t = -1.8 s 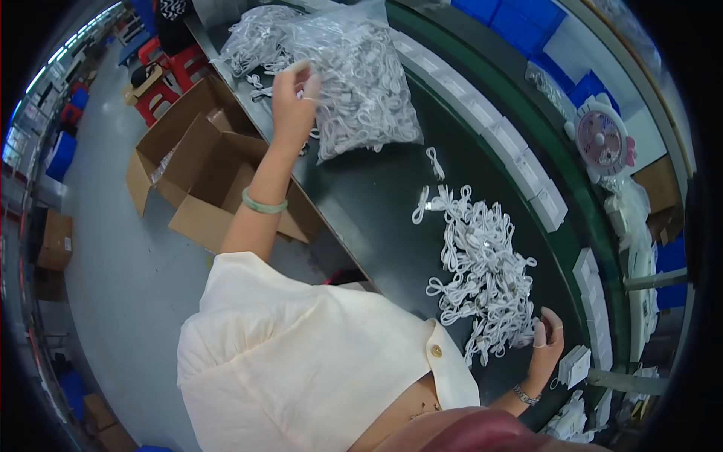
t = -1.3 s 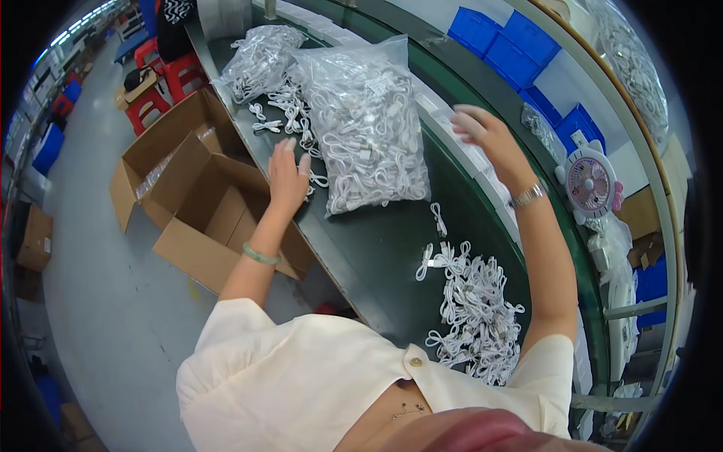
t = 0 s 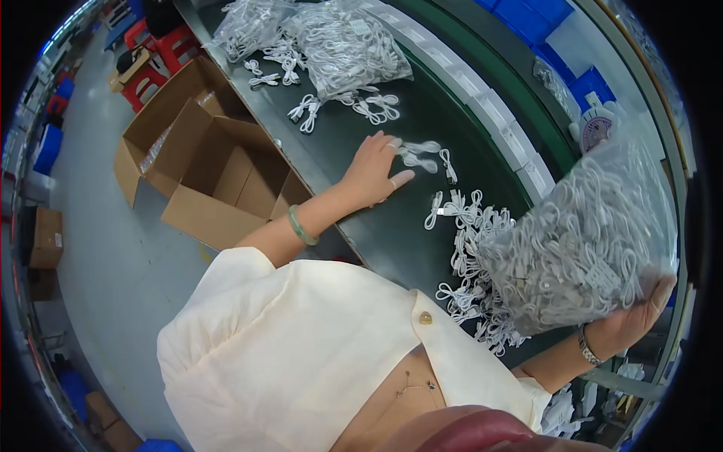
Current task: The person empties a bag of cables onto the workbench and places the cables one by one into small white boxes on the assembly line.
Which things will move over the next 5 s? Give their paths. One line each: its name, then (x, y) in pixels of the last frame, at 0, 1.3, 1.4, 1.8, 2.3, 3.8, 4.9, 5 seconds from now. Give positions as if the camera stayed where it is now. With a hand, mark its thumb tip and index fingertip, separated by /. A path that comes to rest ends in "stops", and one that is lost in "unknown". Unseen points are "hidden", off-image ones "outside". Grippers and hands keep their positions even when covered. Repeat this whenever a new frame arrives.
large clear bag of white cables: (582, 249) hidden hidden (586, 268) (587, 187) (499, 174) (595, 246) (595, 248)
second clear bag of white cables: (345, 47) (345, 47) (345, 47) (348, 51) (447, 38) (414, 143) (542, 200) (544, 202)
small heap of white cables: (282, 59) (282, 59) (282, 59) (282, 59) (282, 59) (348, 73) (417, 161) (417, 161)
left hand: (408, 176)/(398, 143) (291, 22)/(289, 35) (293, 14)/(282, 31) (299, 14)/(285, 19) outside (367, 46)/(356, 29) (303, 33)/(292, 25) (302, 35)/(293, 30)

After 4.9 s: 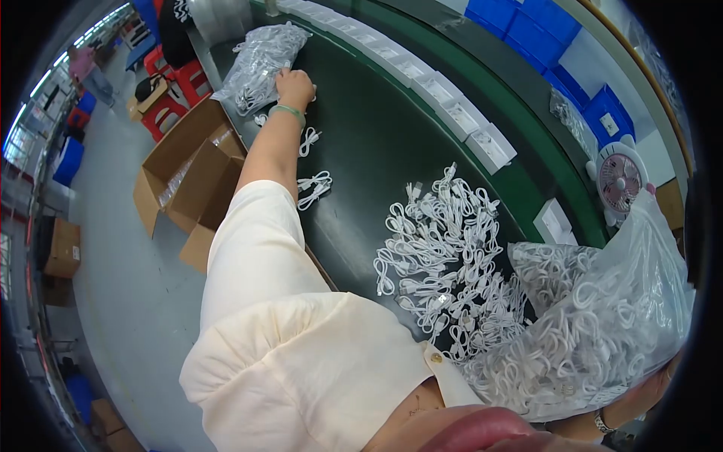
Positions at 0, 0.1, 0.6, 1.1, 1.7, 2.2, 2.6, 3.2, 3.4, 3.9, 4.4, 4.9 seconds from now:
large clear bag of white cables: (593, 333) (593, 335) (587, 350) (589, 322) (599, 256) (386, 107) (325, 109) (284, 128) (283, 129) (291, 119) stops
second clear bag of white cables: (551, 271) (553, 274) (552, 274) (543, 257) (519, 214) (461, 98) (406, 31) (319, 47) (325, 61) stops
pile of white cables: (458, 277) (458, 277) (458, 277) (458, 277) (458, 277) (446, 278) (432, 261) (419, 255) (419, 255) (453, 271) (452, 282) (452, 282)
coiled white cable: hidden hidden hidden hidden hidden hidden hidden hidden hidden (449, 174) (462, 173) (515, 142)
left hand: (312, 86)/(301, 75) (311, 88)/(302, 80) (353, 112)/(340, 97) (316, 104)/(299, 95) (330, 121)/(316, 112) (418, 164)/(421, 137) (445, 179)/(444, 164) (442, 171)/(450, 155) (448, 180)/(452, 157) (444, 178)/(450, 165) (449, 161)/(453, 157) (504, 135)/(497, 129)

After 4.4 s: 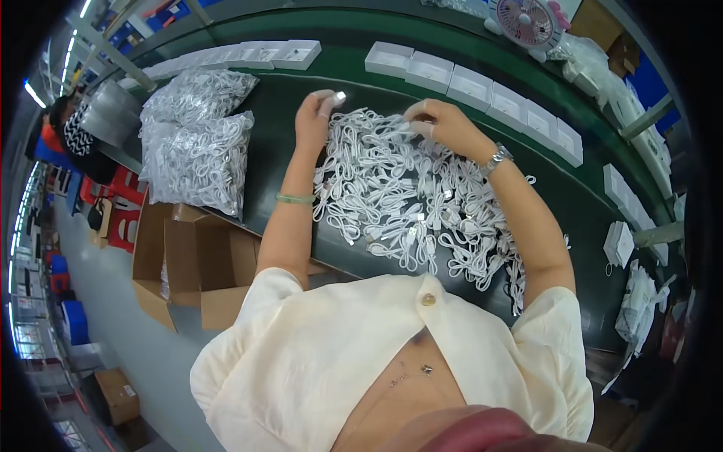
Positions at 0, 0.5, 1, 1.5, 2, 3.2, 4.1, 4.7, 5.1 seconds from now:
coiled white cable: (336, 99) (392, 42) (404, 45) (426, 21) stops
coiled white cable: hidden hidden (439, 109) (438, 109) (385, 49) hidden (444, 29) stops
coiled white cable: hidden hidden (529, 101) (529, 112) (533, 102) (443, 46) (447, 42) stops
coiled white cable: hidden hidden hidden hidden hidden hidden (469, 105) (421, 56) (475, 47)
coiled white cable: hidden hidden hidden hidden hidden hidden (472, 131) (475, 124) (482, 111)
left hand: (334, 101)/(337, 96) (375, 50)/(368, 49) (378, 51)/(379, 48) (414, 113)/(419, 108) (378, 55)/(372, 52) (411, 56)/(405, 54) (437, 121)/(424, 114) (408, 60)/(401, 57) (481, 112)/(477, 106)
right hand: (414, 126)/(410, 120) (469, 135)/(459, 135) (462, 158)/(459, 146) (474, 141)/(463, 143) (470, 149)/(460, 152) (466, 142)/(462, 125) (473, 139)/(474, 133) (475, 136)/(474, 131) (488, 117)/(482, 116)

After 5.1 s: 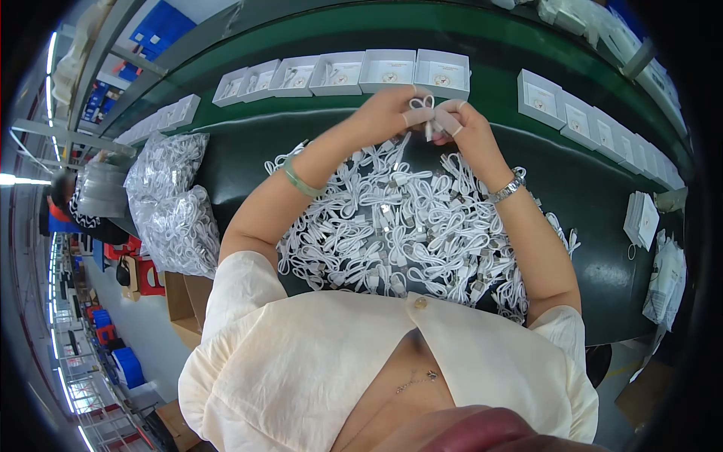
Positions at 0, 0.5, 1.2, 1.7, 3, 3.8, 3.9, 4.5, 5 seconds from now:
coiled white cable: (425, 113) (358, 57) (348, 70) (348, 70) (348, 70) hidden hidden hidden hidden
coiled white cable: hidden (404, 144) (434, 110) (391, 64) (345, 75) hidden hidden hidden hidden
coiled white cable: hidden hidden (384, 134) (384, 134) (381, 138) (454, 63) (431, 60) (316, 61) (308, 69)
coiled white cable: hidden hidden hidden hidden (400, 194) (526, 88) (516, 87) (473, 81) (455, 90)
left hand: (427, 111)/(425, 101) (362, 57)/(360, 44) (422, 87)/(421, 83) (396, 67)/(389, 63) (380, 136)/(373, 124) (446, 68)/(439, 61) (439, 66)/(436, 60) (314, 67)/(317, 64) (303, 75)/(300, 74)
right hand: (438, 114)/(434, 113) (424, 160)/(410, 144) (442, 115)/(436, 115) (439, 122)/(435, 112) (424, 160)/(420, 160) (508, 79)/(513, 82) (495, 79)/(501, 82) (467, 90)/(460, 85) (467, 127)/(458, 119)

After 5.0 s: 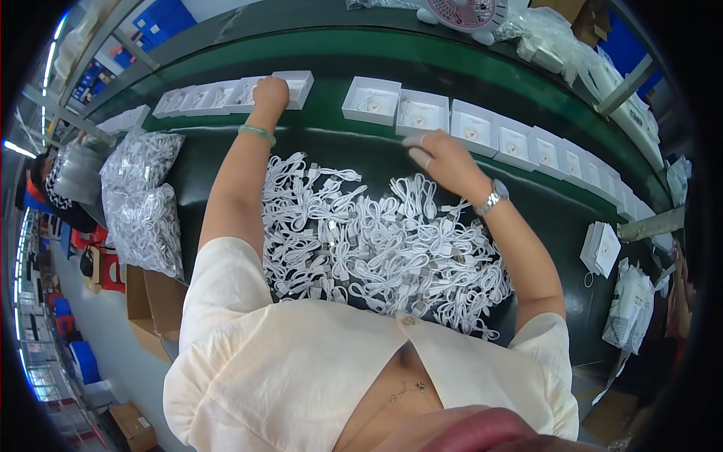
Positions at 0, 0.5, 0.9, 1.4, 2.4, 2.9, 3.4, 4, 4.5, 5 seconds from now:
coiled white cable: (282, 87) (341, 90) (350, 96) (295, 110) stops
coiled white cable: (341, 174) (341, 174) (341, 174) (361, 167) (394, 102) (377, 114) stops
coiled white cable: hidden (392, 195) (404, 199) (467, 178) (431, 131) stops
coiled white cable: hidden hidden hidden hidden hidden (409, 193) (442, 119) (457, 109) (447, 111) (429, 118)
coiled white cable: hidden hidden hidden hidden hidden (430, 201) (502, 177) (507, 131) (416, 113) (416, 113)
left hand: (278, 92)/(276, 91) (347, 89)/(344, 77) (350, 95)/(346, 84) (345, 171)/(342, 164) (391, 105)/(396, 101) (400, 197)/(399, 182) (439, 126)/(446, 120) (463, 115)/(462, 109) (459, 125)/(451, 117) (440, 199)/(437, 180)
right hand: (417, 154)/(410, 146) (411, 201)/(404, 179) (411, 204)/(414, 179) (446, 168)/(441, 151) (450, 165)/(445, 150) (431, 183)/(439, 177) (499, 152)/(495, 154) (506, 123)/(507, 120) (488, 143)/(485, 136) (475, 216)/(463, 205)

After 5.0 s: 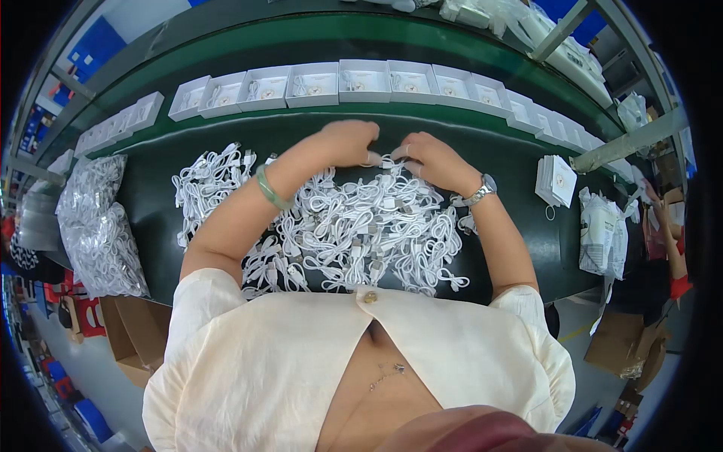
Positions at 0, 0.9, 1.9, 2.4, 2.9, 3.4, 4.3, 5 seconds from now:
coiled white cable: (402, 164) (425, 68) (364, 69) stops
coiled white cable: (382, 162) (384, 103) (435, 72) (429, 82) (405, 74) stops
coiled white cable: hidden hidden hidden hidden (455, 184) (466, 98) (415, 73) (415, 73)
coiled white cable: hidden hidden hidden (413, 175) (408, 162) (393, 140) (457, 93) hidden
coiled white cable: hidden hidden hidden hidden (429, 154) (411, 146) (409, 148) (402, 107)
left hand: (374, 158)/(368, 140) (385, 111)/(394, 115) (392, 111)/(390, 102) (408, 176)/(406, 167) (412, 155)/(409, 153) (404, 125)/(406, 126) (393, 132)/(409, 112) (402, 121)/(398, 115)
right hand: (412, 167)/(398, 159) (431, 75)/(436, 76) (436, 62)/(438, 62) (435, 87)/(438, 85) (457, 202)/(457, 192) (466, 93)/(466, 90) (454, 93)/(454, 83) (434, 99)/(433, 96)

